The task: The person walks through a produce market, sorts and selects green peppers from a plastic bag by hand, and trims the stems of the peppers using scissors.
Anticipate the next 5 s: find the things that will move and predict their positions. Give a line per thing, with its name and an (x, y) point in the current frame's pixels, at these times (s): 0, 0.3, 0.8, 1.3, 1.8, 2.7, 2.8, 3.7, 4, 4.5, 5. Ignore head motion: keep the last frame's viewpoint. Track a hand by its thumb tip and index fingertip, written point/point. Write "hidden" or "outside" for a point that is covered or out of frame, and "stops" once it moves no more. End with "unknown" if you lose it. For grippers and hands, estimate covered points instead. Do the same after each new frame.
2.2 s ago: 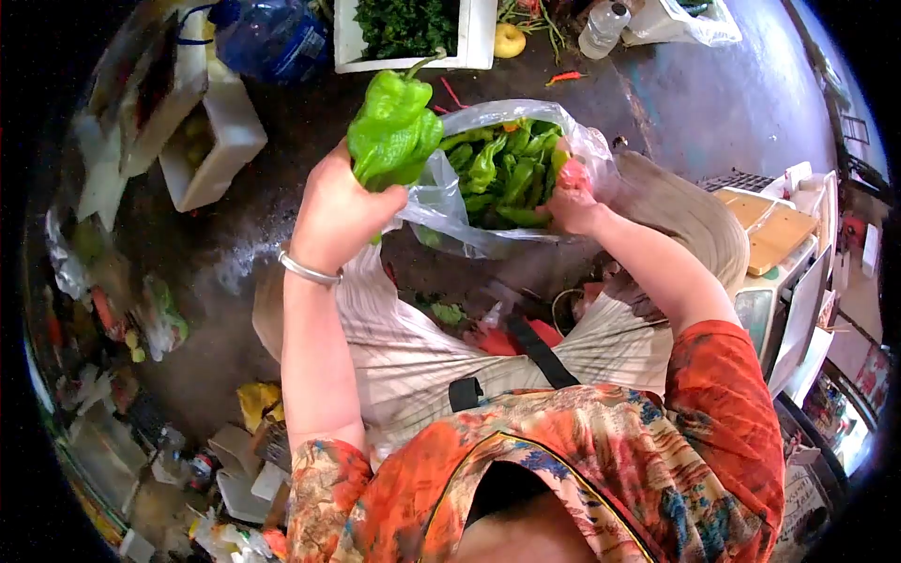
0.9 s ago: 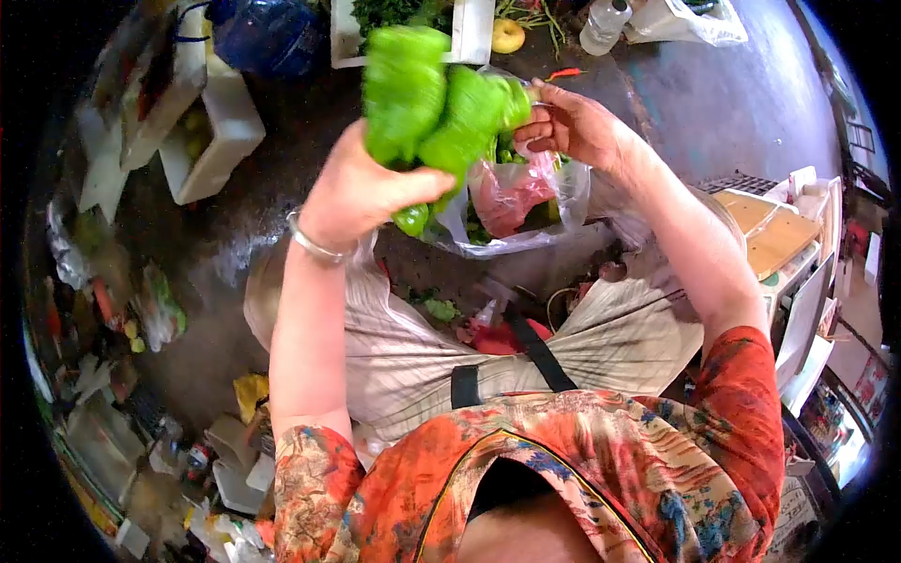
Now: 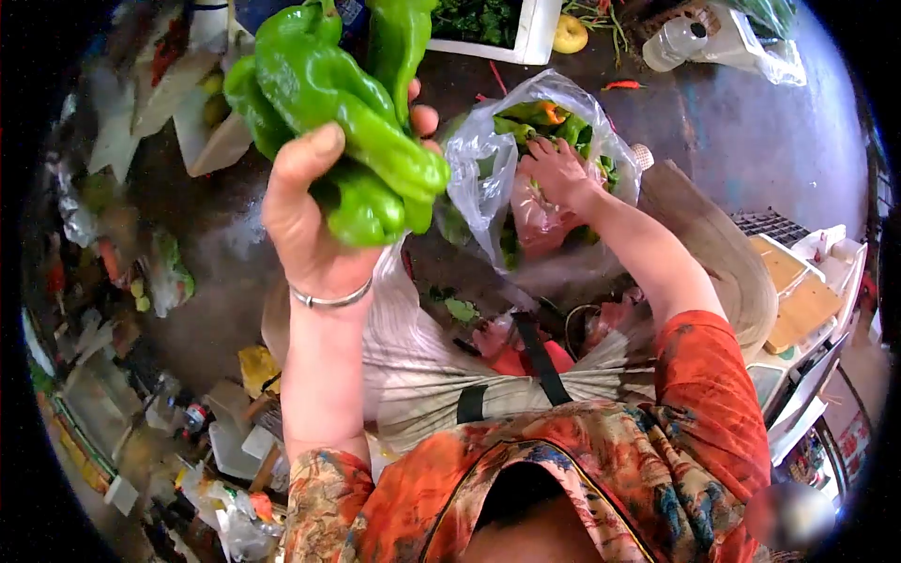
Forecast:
bunch of green peppers: (342, 120) (330, 125) (344, 127) (460, 109) (559, 133) (487, 122) (381, 125) (326, 120) (310, 130) (342, 81) (484, 81)
slender green pepper: hidden hidden (606, 195) (631, 130) (645, 126) hidden hidden hidden hidden hidden hidden
long curved green pepper: hidden hidden hidden hidden hidden hidden hidden hidden hidden (653, 148) (703, 140)
left hand: (319, 138)/(378, 72) (295, 132)/(369, 67) (308, 163)/(401, 71) (490, 165)/(504, 69) (610, 239)/(598, 163) (506, 204)/(524, 107) (419, 195)/(460, 60) (308, 151)/(387, 49) (307, 167)/(368, 37) (348, 179)/(419, 33) (486, 185)/(543, 53)
right hand: (543, 186)/(529, 165) (555, 204)/(547, 181) (633, 191)/(613, 194) (653, 135)/(606, 128) (635, 140)/(581, 114) (604, 142)/(574, 112) (579, 148)/(562, 132) (543, 152)/(552, 126) (527, 235)/(505, 203) (711, 151)/(701, 62) (747, 134)/(724, 34)

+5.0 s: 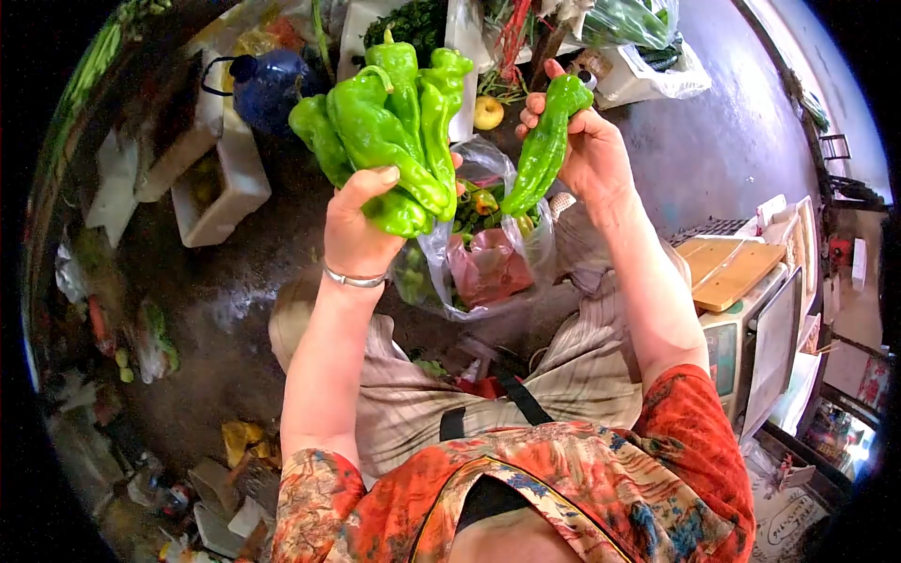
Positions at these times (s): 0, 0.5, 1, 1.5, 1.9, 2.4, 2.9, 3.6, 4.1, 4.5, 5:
bunch of green peppers: (390, 134) (449, 147) (444, 150) (417, 124) (418, 125) (390, 116) (346, 134) (221, 439) outside outside outside
long curved green pepper: (546, 144) (530, 137) (517, 130) hidden hidden hidden hidden hidden hidden hidden hidden
left hand: (389, 170)/(423, 119) (464, 205)/(461, 153) (477, 210)/(472, 162) (456, 181)/(437, 135) (448, 198)/(375, 112) (423, 192)/(356, 132) (413, 194)/(307, 150) (265, 460)/(236, 424) outside outside outside
right hand: (569, 124)/(546, 69) (545, 126)/(526, 65) (525, 135)/(529, 47) (495, 123)/(495, 56) (482, 132)/(482, 108) (459, 121)/(455, 115) (400, 150)/(410, 136) (327, 257)/(304, 235) (325, 287)/(311, 269) (337, 275)/(323, 258) (336, 269)/(324, 253)

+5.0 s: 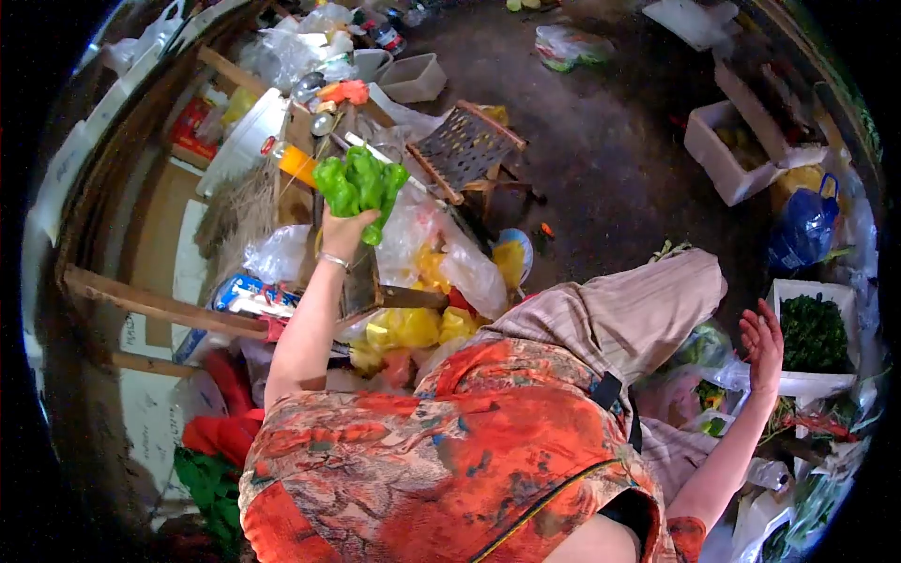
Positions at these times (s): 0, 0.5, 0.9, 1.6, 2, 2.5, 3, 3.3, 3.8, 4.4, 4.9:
bunch of green peppers: (360, 186) (377, 183) (391, 142) hidden hidden (858, 421) (840, 377) (837, 398) stops
red and yellow scissors: (330, 247) (330, 247) (406, 236) (850, 231) (822, 413) (766, 425) (765, 512) (759, 514) (778, 496) (769, 484) (766, 481)
left hand: (374, 210)/(361, 189) (392, 215)/(366, 182) (410, 176)/(391, 141) unknown
right hand: (763, 318)/(761, 302) (760, 320)/(760, 304) (759, 320)/(760, 304) (809, 375)/(822, 359) (817, 417)/(833, 414) (764, 458)/(782, 456) (776, 483)/(770, 484) (774, 495)/(773, 503) (783, 494)/(789, 506) (774, 497)/(777, 503) (776, 498)/(763, 502)

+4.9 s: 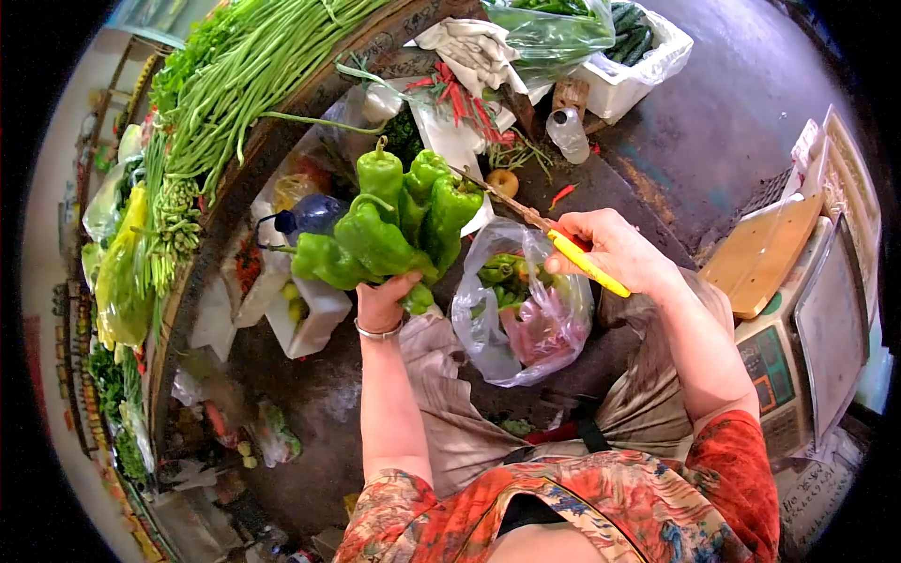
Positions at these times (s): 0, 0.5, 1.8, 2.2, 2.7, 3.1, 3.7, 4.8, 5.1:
bunch of green peppers: (393, 222) (393, 223) (414, 242) (457, 240) (466, 242) (466, 218) (470, 235) (499, 228) (495, 231)
red and yellow scissors: (549, 231) (549, 223) (551, 212) (562, 217) (557, 222) (579, 230) (566, 253) (552, 231) (550, 234)
left hand: (415, 274)/(402, 249) (416, 273)/(403, 247) (413, 298)/(403, 241) (456, 295)/(448, 218) (471, 294)/(461, 213) (471, 263)/(451, 204) (467, 279)/(455, 212) (490, 264)/(478, 207) (489, 267)/(477, 209)
right hand: (544, 266)/(568, 253) (550, 261)/(564, 223) (541, 251)/(554, 184) (553, 254)/(564, 191) (538, 249)/(555, 231) (562, 251)/(571, 252) (559, 272)/(568, 280) (540, 260)/(565, 209) (546, 251)/(568, 225)

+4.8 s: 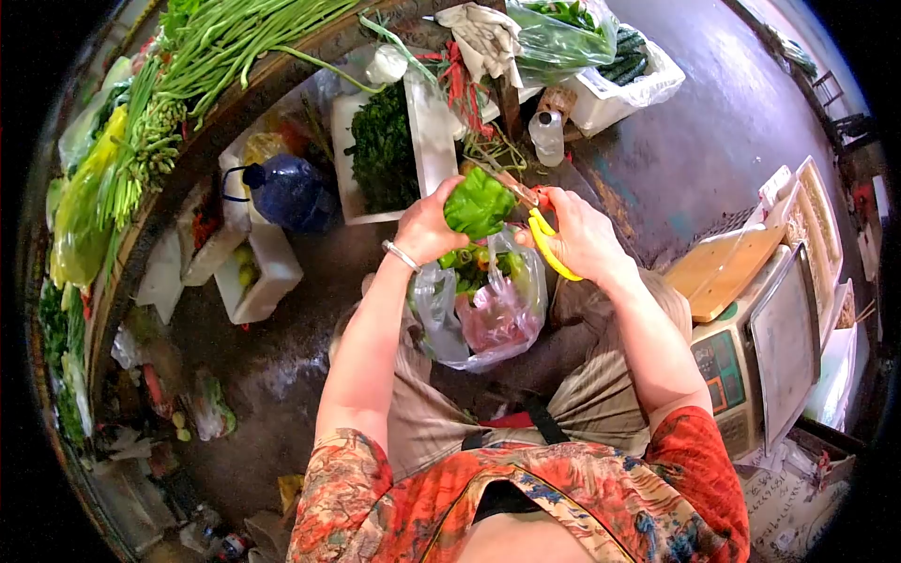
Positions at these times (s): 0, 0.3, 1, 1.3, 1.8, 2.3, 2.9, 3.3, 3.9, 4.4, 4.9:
bunch of green peppers: (479, 204) (474, 207) (465, 202) (466, 204) (470, 203) (467, 195) (417, 165) (367, 174) (340, 199) (367, 187) (409, 183)
red and yellow scissors: (535, 211) (532, 215) (532, 220) (529, 221) (531, 218) (537, 221) (555, 194) (502, 251) (522, 294) stops
left hand: (465, 238)/(461, 182) (463, 241)/(460, 184) (456, 238)/(455, 182) (458, 240)/(458, 182) (458, 241)/(456, 183) (459, 232)/(455, 174) (436, 209)/(408, 152) (363, 223)/(367, 174) (333, 268)/(337, 184) (362, 243)/(361, 188) (412, 230)/(412, 180)
right hand: (521, 236)/(548, 195) (526, 229)/(548, 210) (522, 242)/(546, 218) (521, 241)/(545, 224) (519, 243)/(541, 211) (533, 213)/(526, 247) (542, 182)/(542, 219) (501, 260)/(517, 257) (513, 303)/(529, 291) (481, 246)/(484, 241) (491, 201)/(488, 157)

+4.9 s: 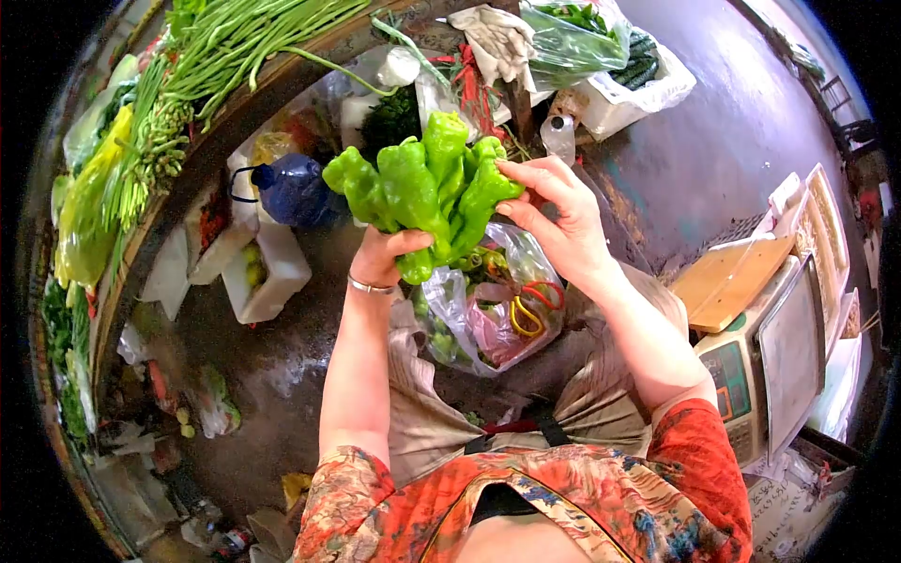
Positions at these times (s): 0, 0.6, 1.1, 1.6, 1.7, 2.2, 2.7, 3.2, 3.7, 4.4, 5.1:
bunch of green peppers: (422, 190) (444, 183) (430, 190) (430, 195) (431, 195) (430, 197) (426, 199) (417, 194) (403, 199) (429, 194) (442, 178)
left hand: (425, 239)/(425, 187) (443, 232)/(442, 183) (428, 244)/(428, 193) (428, 250)/(422, 197) (428, 251)/(422, 197) (426, 254)/(420, 199) (423, 255)/(416, 202) (409, 248)/(408, 191) (397, 256)/(392, 198) (427, 246)/(420, 196) (443, 221)/(437, 181)
right hand: (506, 212)/(505, 167) (523, 201)/(529, 175) (512, 222)/(525, 185) (517, 235)/(528, 206) (518, 236)/(529, 207) (516, 237)/(532, 205) (516, 241)/(535, 211) (562, 186)/(570, 187) (556, 198)/(545, 160) (533, 228)/(542, 199) (504, 207)/(493, 192)

